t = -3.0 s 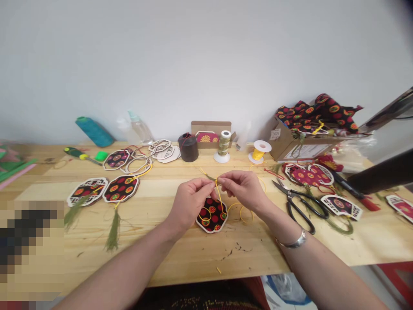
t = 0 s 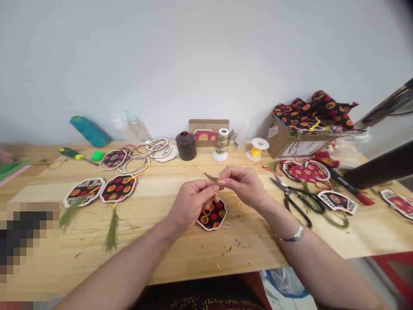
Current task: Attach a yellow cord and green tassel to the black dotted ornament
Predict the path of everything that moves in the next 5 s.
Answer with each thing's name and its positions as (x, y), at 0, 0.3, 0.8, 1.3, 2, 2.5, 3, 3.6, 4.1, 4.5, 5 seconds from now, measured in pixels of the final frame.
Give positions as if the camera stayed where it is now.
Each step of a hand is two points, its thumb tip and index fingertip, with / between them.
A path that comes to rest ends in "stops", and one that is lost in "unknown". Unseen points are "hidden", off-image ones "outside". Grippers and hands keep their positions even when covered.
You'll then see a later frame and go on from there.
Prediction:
yellow cord: (217, 189) (220, 184) (212, 183) (208, 173) (206, 173) (196, 166) (197, 169) (214, 187) (216, 185) (221, 197) (220, 191)
left hand: (218, 186)/(222, 191) (220, 186)/(225, 189) (212, 179)/(217, 178) (210, 171)/(216, 170) (201, 164)/(201, 162) (195, 162)/(195, 162) (199, 168)/(199, 167) (209, 176)/(210, 181) (202, 171)/(202, 175) (214, 179)/(216, 179) (223, 189)/(226, 187)
right hand: (218, 181)/(221, 184) (220, 175)/(224, 180) (258, 179)/(259, 180) (255, 193)/(250, 176) (222, 187)/(219, 198) (294, 198)/(291, 191) (291, 202)/(290, 190) (229, 196)/(228, 202) (242, 197)/(238, 200) (237, 186)/(237, 190) (224, 185)/(220, 188)

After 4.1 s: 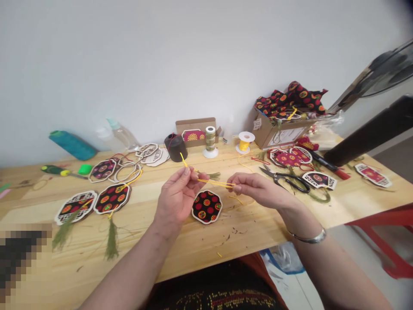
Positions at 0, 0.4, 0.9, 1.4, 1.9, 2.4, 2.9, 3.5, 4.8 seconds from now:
yellow cord: (206, 181) (213, 191) (212, 186) (203, 180) (207, 179) (201, 176) (200, 178) (206, 189) (214, 193)
left hand: (192, 169)/(193, 173) (204, 176)/(206, 175) (215, 184)/(217, 182) (207, 178)/(209, 178) (212, 181)/(214, 181) (203, 178)/(202, 176) (193, 171)/(196, 171) (195, 171)/(194, 175) (221, 186)/(220, 202)
right hand: (232, 188)/(229, 192) (226, 179)/(227, 183) (215, 180)/(212, 184) (223, 176)/(217, 175) (211, 170)/(205, 173) (205, 180)/(198, 189) (218, 186)/(217, 195) (227, 185)/(231, 190) (220, 190)/(219, 195)

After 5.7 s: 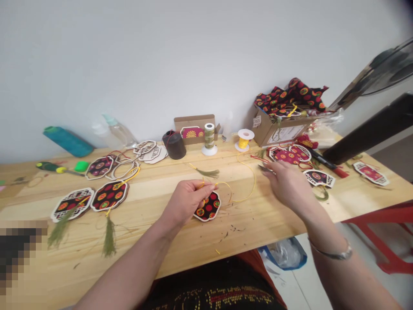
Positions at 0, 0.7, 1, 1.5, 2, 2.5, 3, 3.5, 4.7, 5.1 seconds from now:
yellow cord: (216, 184) (212, 184) (210, 181) (206, 179) (202, 181) (202, 182) (202, 181) (196, 179) (199, 185) (194, 177)
black scissors: (265, 171) (279, 180) (286, 178) (257, 207) (234, 200) (232, 199) (232, 198) (233, 208) (233, 211) (273, 186)
left hand: (216, 186)/(218, 189) (213, 182)/(215, 184) (209, 180)/(212, 182) (207, 178)/(211, 182) (211, 183)/(215, 184) (211, 182)/(216, 185) (211, 182)/(214, 185) (205, 177)/(209, 178) (204, 182)/(210, 178) (199, 176)/(203, 173)
right hand: (265, 172)/(264, 168) (294, 182)/(289, 179) (299, 179)/(297, 178) (261, 224)/(247, 214) (229, 206)/(229, 214) (224, 207)/(227, 212) (225, 201)/(235, 210) (250, 192)/(224, 227) (234, 203)/(228, 232) (264, 189)/(277, 199)

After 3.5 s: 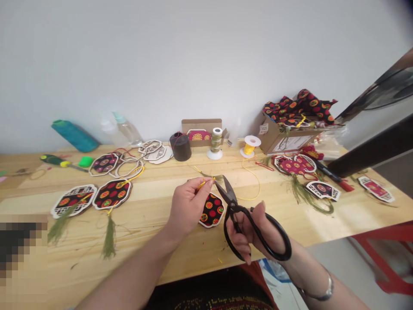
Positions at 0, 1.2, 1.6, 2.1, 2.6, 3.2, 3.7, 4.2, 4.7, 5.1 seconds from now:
yellow cord: (204, 183) (207, 189) (202, 181) (187, 187) (187, 190) (195, 194) (191, 211) (167, 196) (165, 239) (170, 229)
black scissors: (242, 217) (241, 219) (280, 195) (290, 200) (298, 205) stops
left hand: (213, 182)/(216, 184) (212, 187)/(218, 183) (207, 181)/(211, 178) (195, 181)/(197, 181) (194, 184)/(197, 183) (201, 191)/(206, 192) (200, 206)/(201, 214) (157, 194)/(171, 195) (164, 207)/(175, 214) (169, 202)/(181, 209)
right hand: (260, 201)/(231, 236) (243, 211)/(235, 240) (270, 198)/(283, 209) (270, 196)/(269, 198) (264, 127)/(260, 132) (209, 193)/(205, 181) (198, 199)/(199, 202) (182, 190)/(188, 196) (173, 230)/(177, 237) (181, 226)/(187, 231)

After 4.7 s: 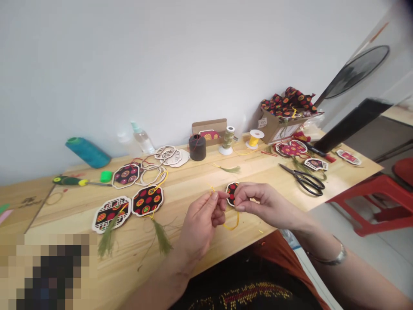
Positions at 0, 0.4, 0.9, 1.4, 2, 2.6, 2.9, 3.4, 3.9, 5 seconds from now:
yellow cord: (230, 215) (228, 208) (247, 201) (239, 182) (238, 181) (234, 182) (234, 185) (234, 185) (235, 185) (236, 178)
left hand: (219, 193)/(228, 197) (220, 189)/(229, 194) (246, 175)/(255, 182) (240, 173)/(242, 175) (239, 172)/(240, 176) (234, 171)/(236, 174) (234, 174)/(233, 173) (233, 173)/(233, 173) (234, 173)/(233, 175) (236, 174)/(238, 176)
right hand: (235, 207)/(238, 212) (238, 203)/(242, 207) (240, 172)/(234, 175) (237, 168)/(238, 173) (234, 163)/(237, 171) (233, 171)/(235, 175) (234, 173)/(233, 175) (235, 174)/(234, 176) (236, 174)/(236, 177) (238, 166)/(237, 170)

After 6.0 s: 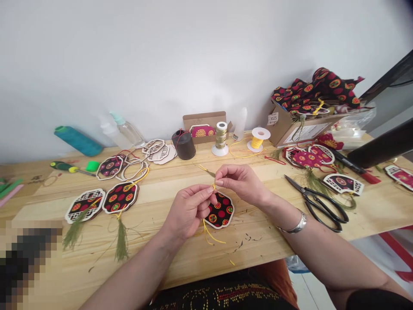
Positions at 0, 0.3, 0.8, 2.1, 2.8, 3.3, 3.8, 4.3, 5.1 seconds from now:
yellow cord: (212, 198) (210, 198) (210, 187) (212, 192) (213, 194) (213, 196) (212, 191) (212, 189) (210, 185)
left hand: (216, 189)/(216, 193) (214, 187)/(215, 190) (212, 186)/(213, 188) (214, 188)/(217, 191) (217, 192)/(218, 197) (217, 191)/(219, 197) (219, 191)/(216, 182) (212, 189)/(216, 189) (208, 186)/(212, 186)
right hand: (215, 182)/(217, 183) (214, 185)/(216, 188) (217, 173)/(214, 177) (215, 186)/(214, 185) (216, 190)/(213, 185) (215, 187)/(216, 187) (214, 182)/(217, 183) stops

